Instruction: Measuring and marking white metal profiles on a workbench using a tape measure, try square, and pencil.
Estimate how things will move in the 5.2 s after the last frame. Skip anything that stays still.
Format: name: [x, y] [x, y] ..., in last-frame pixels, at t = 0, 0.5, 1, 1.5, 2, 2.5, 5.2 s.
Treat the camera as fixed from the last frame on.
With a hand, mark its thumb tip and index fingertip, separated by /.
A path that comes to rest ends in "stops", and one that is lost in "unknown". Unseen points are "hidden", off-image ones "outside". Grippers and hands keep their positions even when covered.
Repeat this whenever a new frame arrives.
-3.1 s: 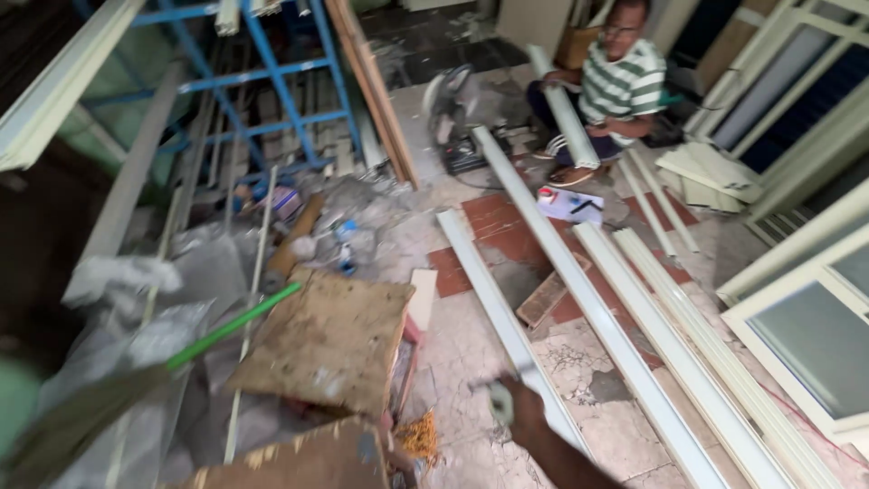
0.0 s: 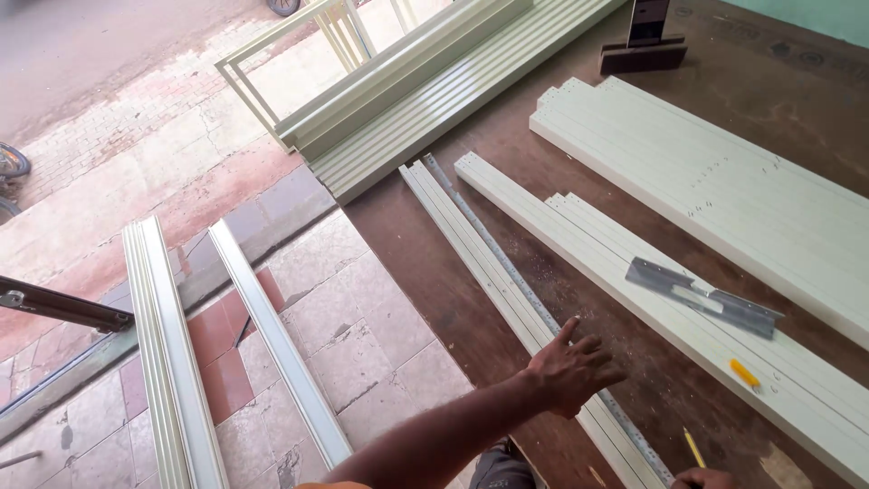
pencil: hidden hidden [663, 435] outside outside outside hidden
left hand: [575, 407]/[624, 374] [561, 377]/[597, 347] [551, 377]/[584, 347] [546, 345]/[583, 328] [535, 338]/[569, 320] [547, 361]/[581, 339] [469, 254]/[472, 267]

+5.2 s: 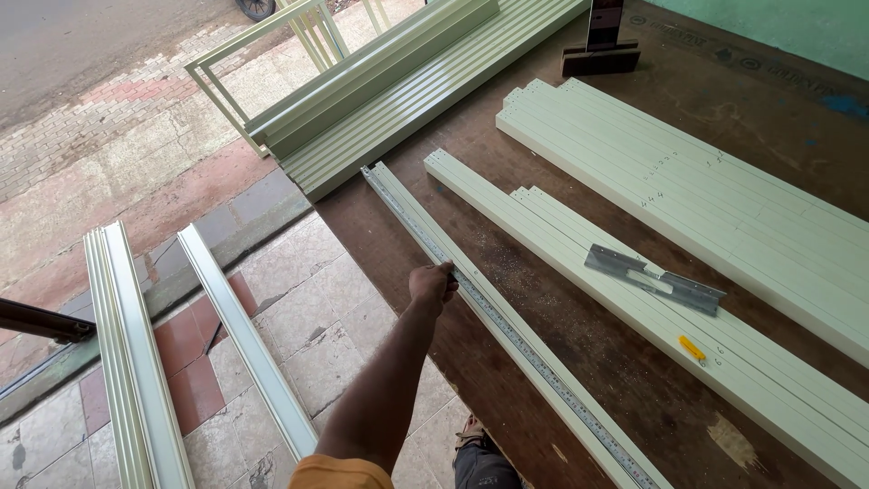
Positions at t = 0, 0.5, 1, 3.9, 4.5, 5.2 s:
left hand: [449, 261]/[452, 273] [531, 405]/[565, 347] [581, 426]/[613, 399] [508, 398]/[551, 368] [511, 390]/[544, 353] [519, 398]/[549, 363]

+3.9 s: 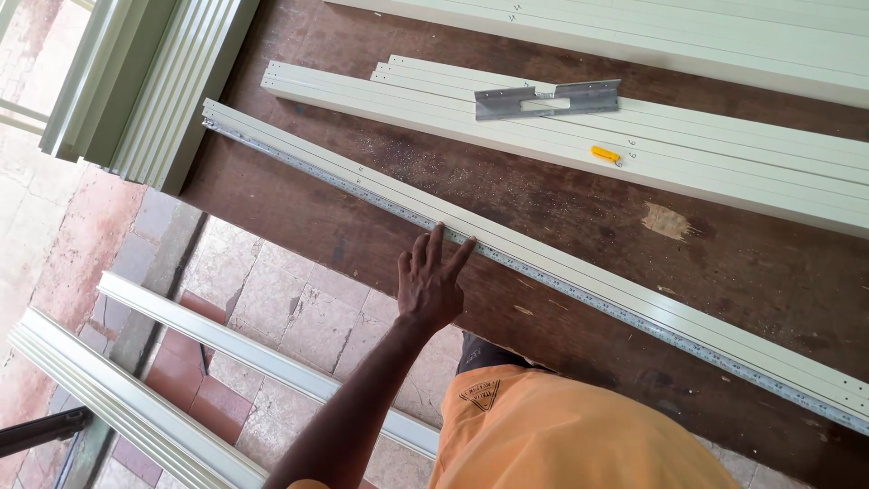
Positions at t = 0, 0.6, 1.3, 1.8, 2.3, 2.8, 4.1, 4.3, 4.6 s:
blue and white tape measure: hidden hidden hidden hidden [852, 396] [485, 253] [502, 253] stops
pencil: hidden outside hidden hidden hidden [489, 197] [494, 197] [490, 205] [492, 204]
left hand: [444, 284]/[470, 236] [449, 273]/[462, 223] [460, 275]/[470, 230] [454, 277]/[476, 227] [449, 281]/[474, 230] [448, 271]/[467, 229] [454, 276]/[468, 230] stops
right hand: [795, 364]/[810, 360] outside unknown

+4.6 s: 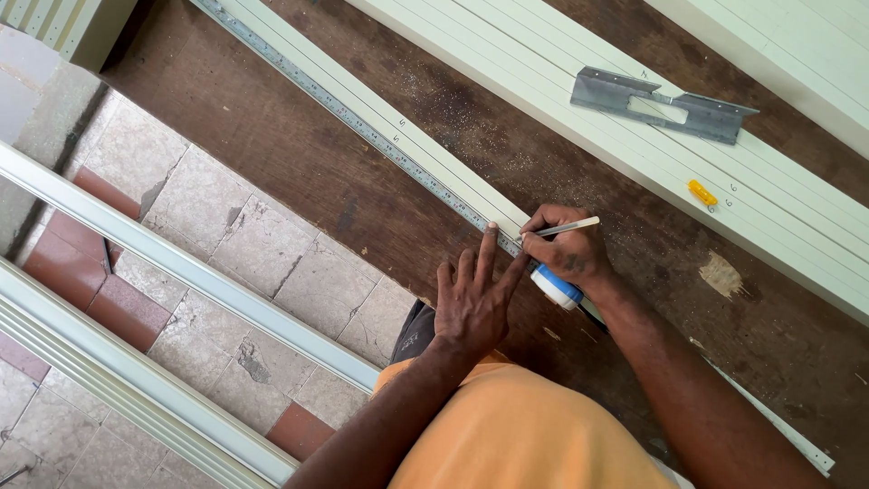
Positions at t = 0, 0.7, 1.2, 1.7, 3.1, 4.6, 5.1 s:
blue and white tape measure: [557, 287] [557, 287] [555, 284] [537, 247] [762, 284] stops
pencil: [562, 228] [562, 229] [594, 249] [567, 270] hidden outside outside
bundle of three white metal profiles: [513, 225] [513, 225] [513, 225] [513, 225] [549, 243] [569, 258] [581, 268]
left hand: [496, 297]/[525, 250] [499, 297]/[524, 251] [498, 297]/[525, 252] [485, 300]/[509, 239] [564, 281]/[609, 244] [613, 319]/[646, 281] [626, 332]/[669, 321]
right hand: [527, 236]/[526, 235] [526, 237]/[528, 236] [555, 239]/[545, 233] [542, 270]/[550, 229] outside outside outside

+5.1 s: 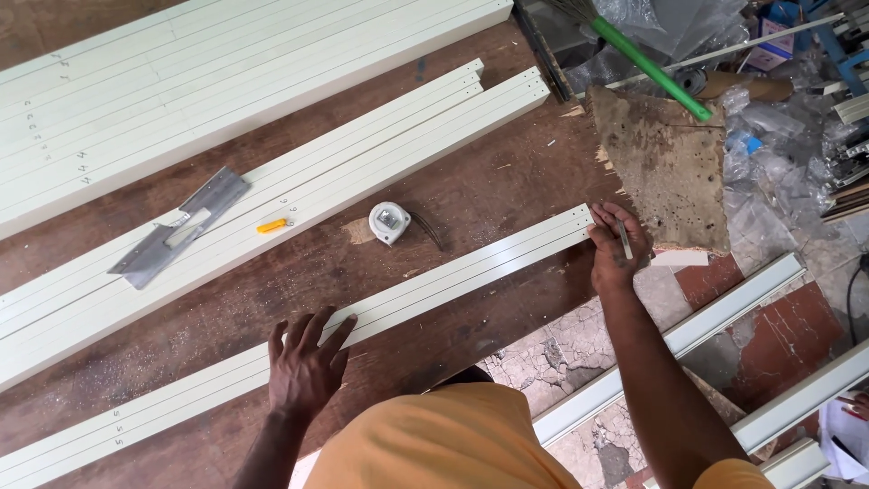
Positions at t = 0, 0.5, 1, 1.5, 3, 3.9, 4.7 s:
pencil: [623, 239] [626, 240] [598, 241] [378, 323] [361, 326] [225, 402] [228, 387]
grey metal slotted try square: [179, 227] [179, 227] [179, 227] [179, 227] [194, 328] stops
bundle of three white metal profiles: [301, 345] [299, 347] [289, 351] [308, 348] [241, 369] [192, 386] [192, 386]
left hand: [345, 352]/[351, 317] [346, 349]/[348, 318] [343, 347]/[343, 316] [330, 345]/[323, 312] [202, 410]/[196, 372] stops
right hand: [591, 226]/[608, 204] [594, 226]/[606, 208] [576, 225]/[588, 207] [371, 339]/[351, 301] [355, 349]/[334, 301] [210, 400]/[215, 385] [213, 393]/[218, 385]

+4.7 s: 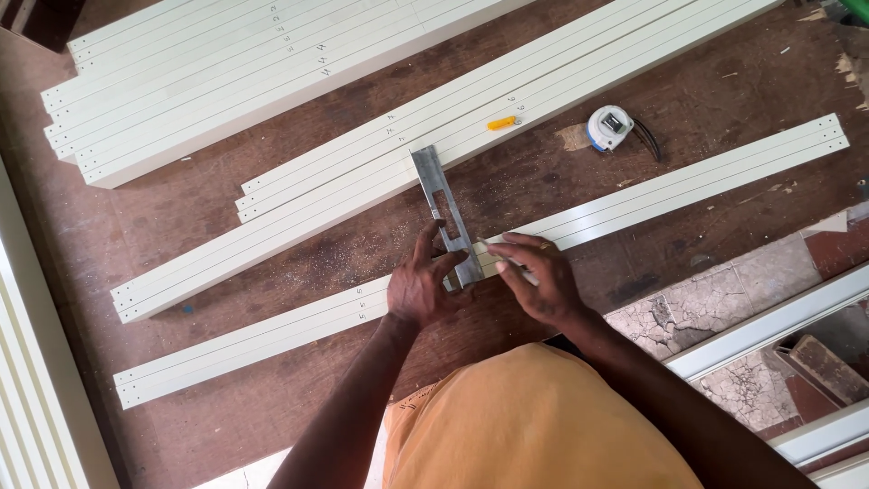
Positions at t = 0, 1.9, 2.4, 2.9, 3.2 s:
pencil: [511, 264] outside [436, 10] outside [556, 102]
grey metal slotted try square: [445, 216] hidden hidden hidden [412, 164]
bundle of three white metal profiles: [481, 258] [438, 43] [446, 47] [453, 29] [453, 29]
right hand: [501, 266]/[495, 263] [459, 70]/[436, 21] [464, 71]/[441, 24] [466, 62]/[457, 21] [539, 135]/[538, 106]

